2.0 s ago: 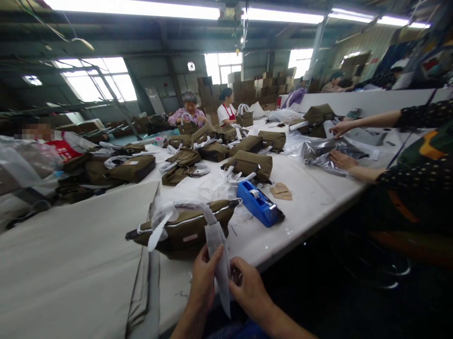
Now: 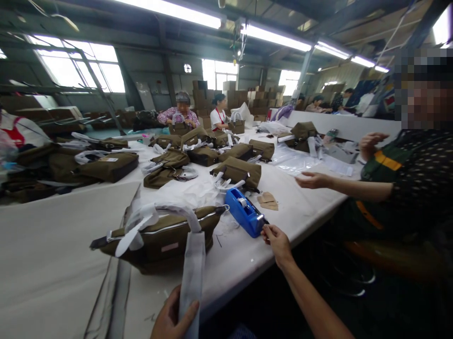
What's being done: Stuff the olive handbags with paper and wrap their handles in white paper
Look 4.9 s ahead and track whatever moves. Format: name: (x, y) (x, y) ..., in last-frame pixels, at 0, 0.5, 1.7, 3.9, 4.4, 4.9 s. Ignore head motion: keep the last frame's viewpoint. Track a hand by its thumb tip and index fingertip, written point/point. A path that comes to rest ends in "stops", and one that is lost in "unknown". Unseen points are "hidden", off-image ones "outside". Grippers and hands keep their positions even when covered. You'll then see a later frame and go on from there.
white paper strap wrap: (192, 281) (187, 293) (183, 300) (210, 279) stops
brown hang tag with barcode: hidden hidden hidden (266, 197) (279, 186) (275, 248)
piece of clear tape: (265, 222) (245, 266) hidden hidden hidden hidden
right hand: (264, 224)/(263, 230) (229, 274)/(230, 283) (204, 300)/(202, 277) (268, 193)/(269, 193) (277, 183)/(276, 186) (258, 219)/(256, 222)

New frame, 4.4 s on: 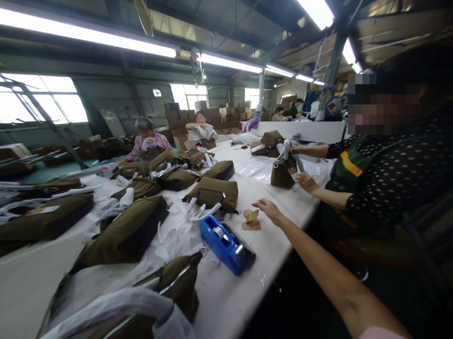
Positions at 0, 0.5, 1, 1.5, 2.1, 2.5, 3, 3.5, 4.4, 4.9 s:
olive handbag: (149, 303) (149, 303) (149, 319) (151, 322) (149, 321) (144, 325) (145, 330) (145, 329) outside outside
brown hang tag with barcode: (256, 204) (253, 310) hidden hidden outside outside outside outside outside outside
right hand: (253, 201)/(253, 204) (223, 279)/(225, 277) outside outside outside outside outside outside outside outside

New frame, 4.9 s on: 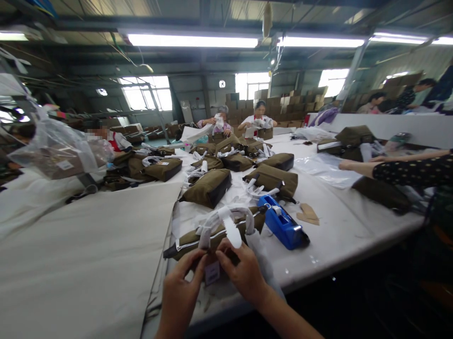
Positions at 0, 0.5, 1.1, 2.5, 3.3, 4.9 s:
olive handbag: (216, 240) (216, 242) (217, 243) (215, 248) (215, 257) (220, 262)
white paper strap wrap: (262, 260) (262, 260) (262, 260) (262, 260) (227, 242) (222, 244)
brown hang tag with barcode: (212, 269) (212, 271) (213, 269) (206, 273) (188, 254) (190, 256)
left hand: (207, 259)/(206, 253) (210, 258)/(213, 253) (209, 261)/(213, 257) (188, 257)/(159, 238) (180, 239)/(178, 246) (184, 253)/(176, 250)
right hand: (219, 252)/(217, 253) (220, 253)/(218, 252) (220, 254)/(218, 255) (267, 229)/(265, 223) (244, 224)/(230, 212) (250, 232)/(248, 227)

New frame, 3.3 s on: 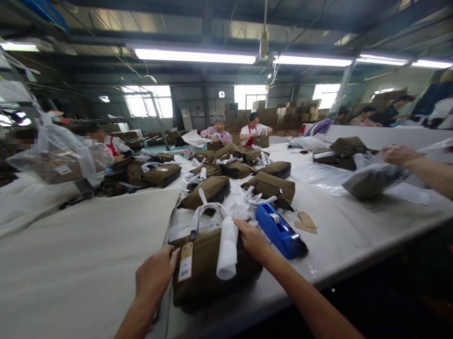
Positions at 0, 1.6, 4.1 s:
olive handbag: (214, 266) (218, 272) (248, 202)
white paper strap wrap: (227, 249) (221, 252) (289, 215)
left hand: (178, 247)/(176, 255) (182, 262)/(173, 259) (224, 174)/(224, 169)
right hand: (243, 232)/(229, 220) (249, 240)/(246, 235) (288, 200)/(277, 192)

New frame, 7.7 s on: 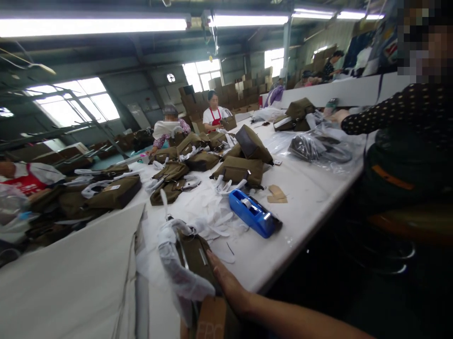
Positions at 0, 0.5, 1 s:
olive handbag: (200, 282) (194, 261) (207, 117)
right hand: (215, 270)/(206, 254) (214, 278)/(208, 264) (243, 160)/(234, 165)

